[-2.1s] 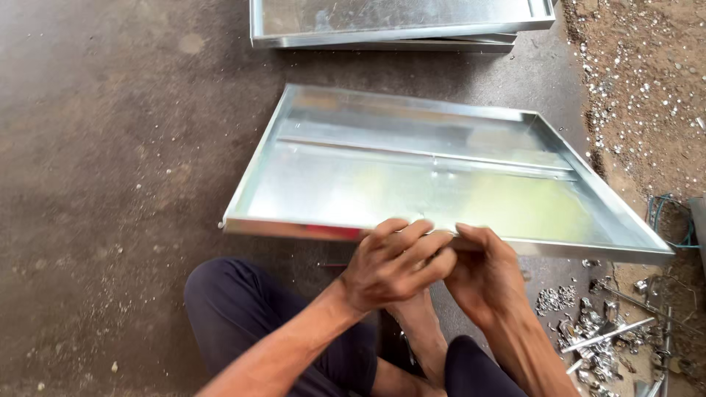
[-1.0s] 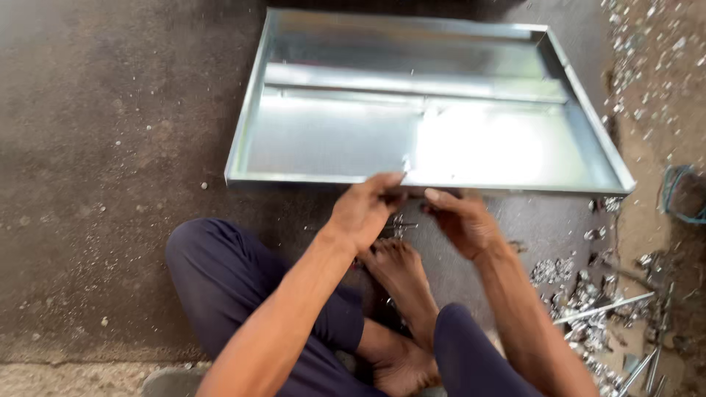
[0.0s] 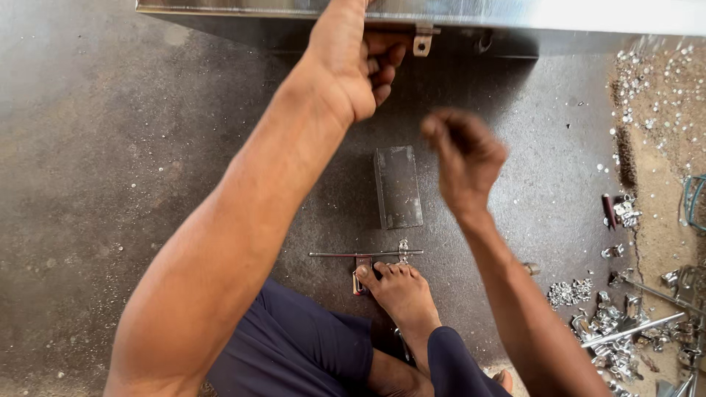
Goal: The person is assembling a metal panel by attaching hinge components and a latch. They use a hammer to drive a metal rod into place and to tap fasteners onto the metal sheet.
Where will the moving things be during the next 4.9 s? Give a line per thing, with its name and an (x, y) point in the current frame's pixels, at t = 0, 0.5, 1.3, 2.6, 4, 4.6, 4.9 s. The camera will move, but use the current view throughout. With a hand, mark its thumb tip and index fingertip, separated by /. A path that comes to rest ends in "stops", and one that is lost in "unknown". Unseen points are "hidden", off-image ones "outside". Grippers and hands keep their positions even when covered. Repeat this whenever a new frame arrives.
shiny sheet metal tray panel: (419, 15) (411, 7) (404, 100) (421, 5) (392, 97) (369, 144) (376, 138)
wooden-handled hammer: (531, 270) (531, 270) (531, 270) (531, 270) (531, 270) (531, 270) (474, 278)
left hand: outside/(402, 33) outside/(402, 27) (386, 165)/(391, 169) outside/(422, 21) (377, 167)/(375, 172) (366, 247)/(366, 239) (352, 243)/(356, 232)
right hand: (431, 126)/(431, 121) (431, 38)/(459, 40) (442, 177)/(432, 175) (438, 30)/(446, 23) (422, 169)/(423, 182) (422, 237)/(430, 234) (459, 293)/(480, 281)

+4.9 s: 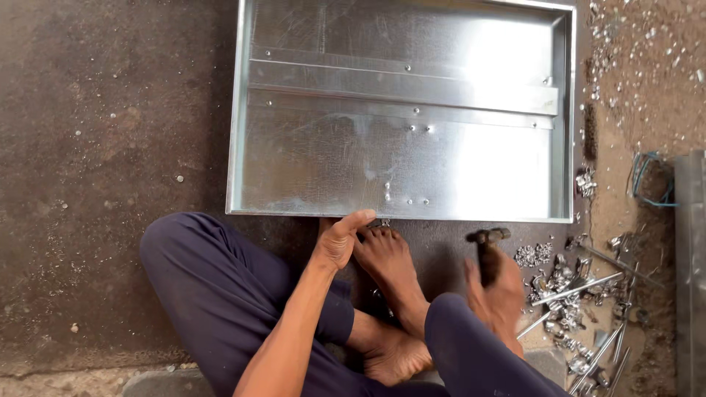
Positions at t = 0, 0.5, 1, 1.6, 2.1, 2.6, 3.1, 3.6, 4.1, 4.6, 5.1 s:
shiny sheet metal tray panel: (406, 108) (404, 110) (409, 115) (414, 114) (397, 110) (429, 57) (407, 91) (418, 85) (407, 83) (422, 78) (413, 72)
wooden-handled hammer: (488, 259) (486, 251) (454, 228) (578, 286) (486, 278) (482, 286) (482, 286) (482, 286) (470, 254) (455, 207) (437, 207)
rectangular steel block: hidden hidden hidden hidden hidden (394, 166) (386, 181) (376, 198) stops
left hand: (369, 217)/(371, 205) (378, 221)/(381, 214) (378, 224)/(378, 220) (379, 224)/(376, 212) (386, 212)/(388, 213) (399, 98)/(402, 107) (381, 189)/(387, 193) (281, 111)/(254, 121) (301, 152)/(272, 155) (302, 142)/(265, 140) (301, 142)/(261, 141)
right hand: (463, 269)/(482, 259) (491, 317)/(488, 303) (458, 271)/(454, 277) (472, 287)/(474, 286) (494, 309)/(505, 304) (376, 178)/(386, 149) (399, 196)/(410, 172) (403, 189)/(409, 175) (478, 283)/(489, 270) (465, 257)/(459, 266) (463, 254)/(463, 272)

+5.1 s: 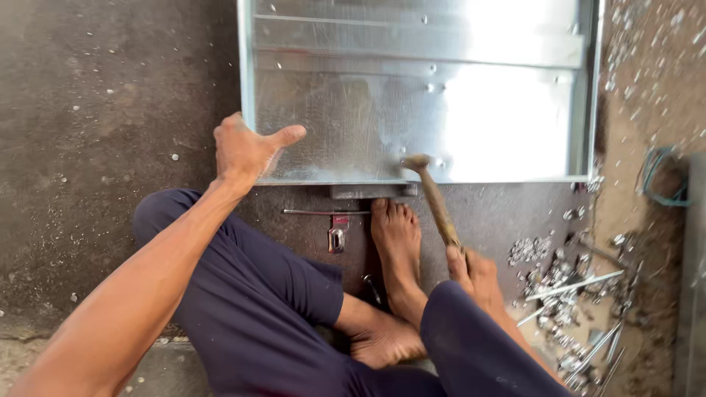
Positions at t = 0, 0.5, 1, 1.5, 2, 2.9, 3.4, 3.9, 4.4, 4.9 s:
shiny sheet metal tray panel: (419, 75) (424, 71) (454, 66) (274, 164) (394, 174) (454, 120) (439, 146) stops
wooden-handled hammer: (438, 207) (481, 236) (482, 242) (514, 325) stops
metal latch rod with hasp: (335, 213) (335, 213) (335, 213) hidden hidden (328, 219) (273, 192) (265, 162) (306, 166) (415, 154)
left hand: (306, 138)/(266, 136) (309, 144)/(259, 137) (292, 122)/(355, 75) (111, 135)/(117, 140) (259, 258)/(281, 253) (364, 228)/(379, 216) (295, 174)/(296, 160) (284, 142)/(281, 135) (332, 153)/(331, 142) (464, 174)/(462, 167)
right hand: (462, 255)/(461, 274) (484, 281)/(489, 290) (500, 271)/(509, 260) (445, 265)/(436, 229) (531, 213)/(539, 177) (460, 238)/(450, 222) (566, 267)/(572, 255) (569, 290)/(568, 284) (581, 273)/(581, 276) (562, 290)/(568, 285)

